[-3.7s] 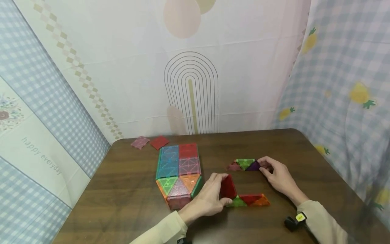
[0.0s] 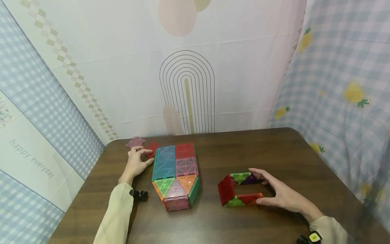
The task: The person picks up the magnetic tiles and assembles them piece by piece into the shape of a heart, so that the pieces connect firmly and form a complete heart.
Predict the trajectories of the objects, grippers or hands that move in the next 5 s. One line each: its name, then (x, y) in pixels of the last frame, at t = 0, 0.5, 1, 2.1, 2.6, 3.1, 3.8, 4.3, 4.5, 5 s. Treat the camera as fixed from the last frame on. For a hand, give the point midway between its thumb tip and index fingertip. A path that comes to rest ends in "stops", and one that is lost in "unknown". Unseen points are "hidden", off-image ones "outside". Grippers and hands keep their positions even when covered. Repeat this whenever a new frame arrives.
red square magnetic tile: (151, 150) (148, 154) (157, 133) (245, 183) stops
pink square magnetic tile: (135, 142) (135, 142) (135, 142) (135, 142) (135, 142) (135, 142) (135, 142) (137, 143) (139, 146) (144, 151)
left hand: (154, 155) (150, 153) (157, 134) (245, 181) (239, 170) (170, 126) (142, 141) (144, 150) (144, 152) (145, 155)

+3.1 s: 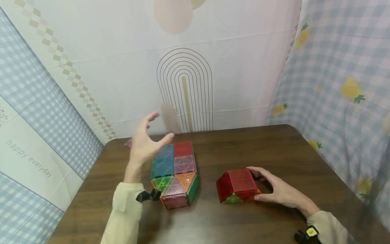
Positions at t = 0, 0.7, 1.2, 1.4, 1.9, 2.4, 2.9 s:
pink square magnetic tile: (129, 143) (129, 143) (135, 142) (136, 145) (142, 149) (139, 147) (153, 131)
left hand: (168, 125) (140, 140) (142, 149) (143, 151) (144, 154) (140, 147) (151, 132)

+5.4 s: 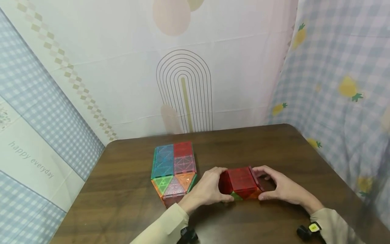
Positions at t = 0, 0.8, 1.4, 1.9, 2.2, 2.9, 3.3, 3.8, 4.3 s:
large multicolored magnetic tile box: (174, 172) (174, 172) (174, 172) (174, 172) (174, 172) (174, 172) (176, 172) (182, 175) (184, 175)
red square magnetic tile: (242, 178) (244, 180) (248, 193) (248, 193) (248, 191) (248, 176) (244, 170) (230, 161) hidden
pink, green and purple triangle tile strip: hidden hidden (244, 177) (243, 177) (244, 176) (240, 166) (234, 162) (220, 157) (213, 158)
green, red and orange triangle tile strip with red square end: (241, 195) (240, 195) (230, 190) (228, 190) (228, 189) (231, 183) (231, 182) (221, 177) (216, 178)
left hand: (232, 183) (234, 184) (236, 181) (210, 153) (175, 144) (162, 151) (161, 151) (168, 152) (169, 152)
right hand: (256, 182) (256, 178) (255, 175) (255, 176) (255, 174) (258, 174) (246, 173) (230, 166) (223, 167)

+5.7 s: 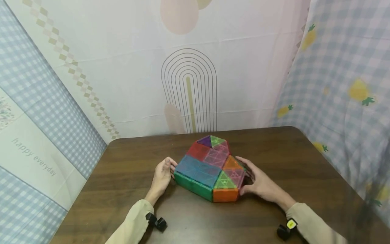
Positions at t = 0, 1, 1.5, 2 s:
large multicolored magnetic tile box: (208, 174) (218, 171) stops
pink, green and purple triangle tile strip: (215, 142) (209, 141) (199, 145) (194, 148)
left hand: (175, 162) (187, 161) (191, 161) (189, 164)
right hand: (238, 172) (251, 175) (251, 163) (251, 163)

